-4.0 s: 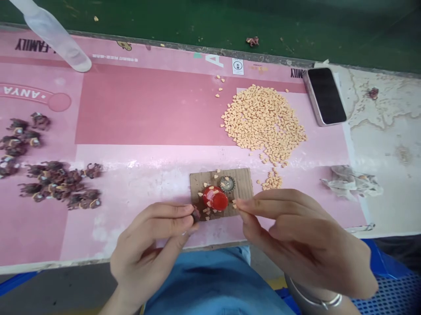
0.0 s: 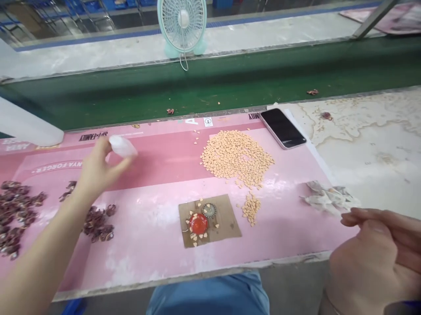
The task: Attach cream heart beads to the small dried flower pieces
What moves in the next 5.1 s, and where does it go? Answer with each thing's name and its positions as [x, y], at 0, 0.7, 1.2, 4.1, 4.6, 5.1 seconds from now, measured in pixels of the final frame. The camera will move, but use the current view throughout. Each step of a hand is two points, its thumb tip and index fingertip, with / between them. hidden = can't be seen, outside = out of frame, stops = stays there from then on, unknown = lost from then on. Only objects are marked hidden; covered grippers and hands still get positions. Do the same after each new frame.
translucent squeeze glue bottle: [122, 146] [174, 221] [176, 221] [128, 131] stops
small maroon dried flower piece: hidden hidden hidden [130, 208] [147, 230] [173, 245]
cream heart bead: hidden hidden hidden [204, 220] [207, 220] [204, 229]
left hand: [131, 153]/[124, 144] [142, 220]/[171, 211] [140, 222]/[174, 211] [136, 219]/[130, 219] [152, 238]/[152, 233] [174, 249]/[167, 242]
right hand: [347, 218]/[349, 211] [341, 222]/[341, 212] [338, 226]/[342, 217] [211, 220]/[212, 233] [213, 219]/[215, 233] [211, 228]/[214, 243]

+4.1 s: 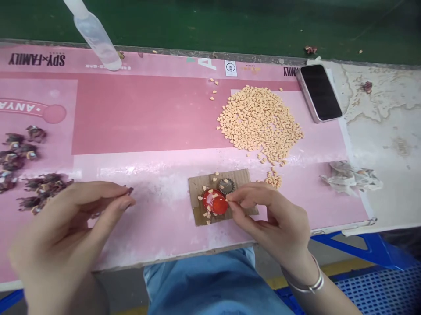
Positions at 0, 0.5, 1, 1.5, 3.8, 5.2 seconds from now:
translucent squeeze glue bottle: [95, 37] [95, 37] [95, 37] [95, 37] hidden [73, 50]
small maroon dried flower piece: [128, 191] [157, 220] [193, 233] [206, 231] [220, 28] [220, 28]
cream heart bead: [226, 199] [231, 200] [236, 214] [218, 228] hidden hidden
cream heart bead: hidden hidden hidden hidden [281, 190] [231, 242]
left hand: [131, 197]/[122, 197] [161, 224]/[159, 217] [185, 231]/[184, 230] [191, 231]/[198, 245] unknown
right hand: [234, 199]/[242, 217] [238, 198]/[248, 218] [242, 211]/[260, 235] [225, 222]/[245, 250] [286, 191]/[297, 197] [232, 235]/[264, 256]

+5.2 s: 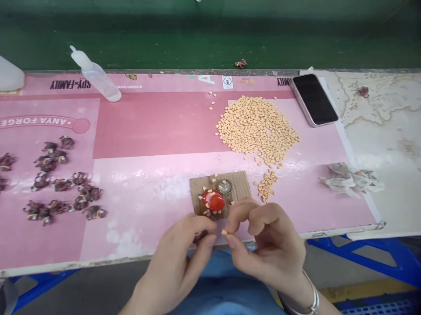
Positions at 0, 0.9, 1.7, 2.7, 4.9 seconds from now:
small maroon dried flower piece: [201, 235] [177, 214] [201, 227] [206, 216] [320, 64]
cream heart bead: [224, 232] [226, 200] [231, 214] [212, 214] hidden
left hand: [205, 232]/[213, 236] [174, 218]/[178, 201] [187, 231]/[196, 238] [192, 219]/[197, 227] [163, 216]/[169, 215]
right hand: [226, 227]/[251, 242] [234, 201]/[246, 212] [234, 214]/[264, 228] [236, 227]/[231, 248] [243, 200]/[249, 214]

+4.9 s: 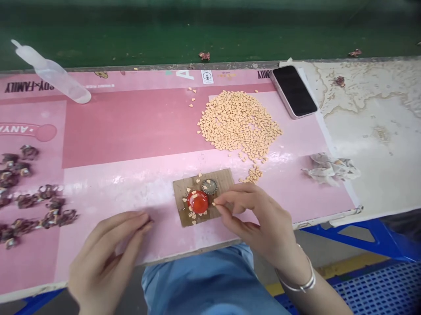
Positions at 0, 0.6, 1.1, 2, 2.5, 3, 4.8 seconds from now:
small maroon dried flower piece: [147, 222] [159, 226] [162, 232] [185, 235] [183, 246] [173, 189] hidden
cream heart bead: [214, 204] [208, 201] [207, 214] [188, 233] [187, 244] hidden [195, 144]
left hand: [144, 225]/[150, 223] [157, 228]/[161, 220] [160, 233]/[158, 222] [163, 259]/[186, 248] [157, 266]/[173, 254] [163, 175]/[162, 175] unknown
right hand: [226, 201]/[231, 216] [217, 198]/[218, 211] [220, 208]/[236, 238] [198, 227]/[219, 250] [209, 251]/[201, 275] [256, 211]/[276, 222] [204, 138]/[201, 144]

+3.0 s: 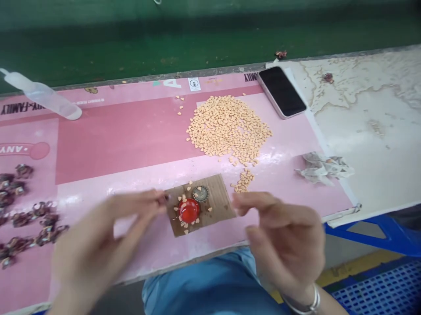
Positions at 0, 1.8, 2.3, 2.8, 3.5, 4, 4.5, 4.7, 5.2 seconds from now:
small maroon dried flower piece: [162, 200] hidden hidden [87, 237] [134, 239] [157, 241] [157, 238] [156, 239] [150, 183]
cream heart bead: hidden [187, 151] [191, 162] [193, 208] [188, 219] [166, 241] [171, 236] [170, 236] [156, 179]
right hand: [243, 219]/[258, 232] [194, 145]/[192, 151] [200, 159]/[198, 169] [202, 205]/[200, 219] [200, 213]/[201, 239] [179, 234]/[177, 256] [198, 240]/[175, 262] [205, 246]/[191, 291] [261, 206]/[274, 211]

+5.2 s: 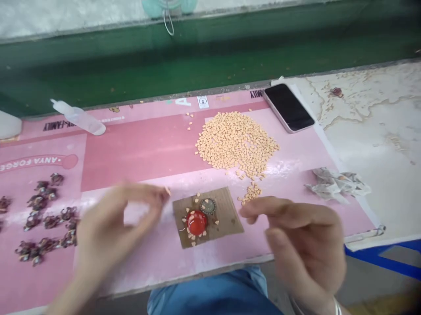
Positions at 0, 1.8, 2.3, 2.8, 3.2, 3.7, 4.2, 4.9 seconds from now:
small maroon dried flower piece: [162, 195] [211, 89] stops
small maroon dried flower piece: hidden hidden hidden [112, 250] [166, 277] [167, 280] [153, 254] [152, 256]
cream heart bead: hidden hidden hidden hidden [181, 283] [182, 272] [206, 222] [204, 220]
right hand: [266, 223]/[278, 229] [271, 216]/[266, 223] [267, 214]/[265, 221] [270, 220]/[266, 225] [198, 265]/[217, 307] [192, 264]/[214, 290] [217, 221]/[225, 244] [216, 220]/[225, 242]

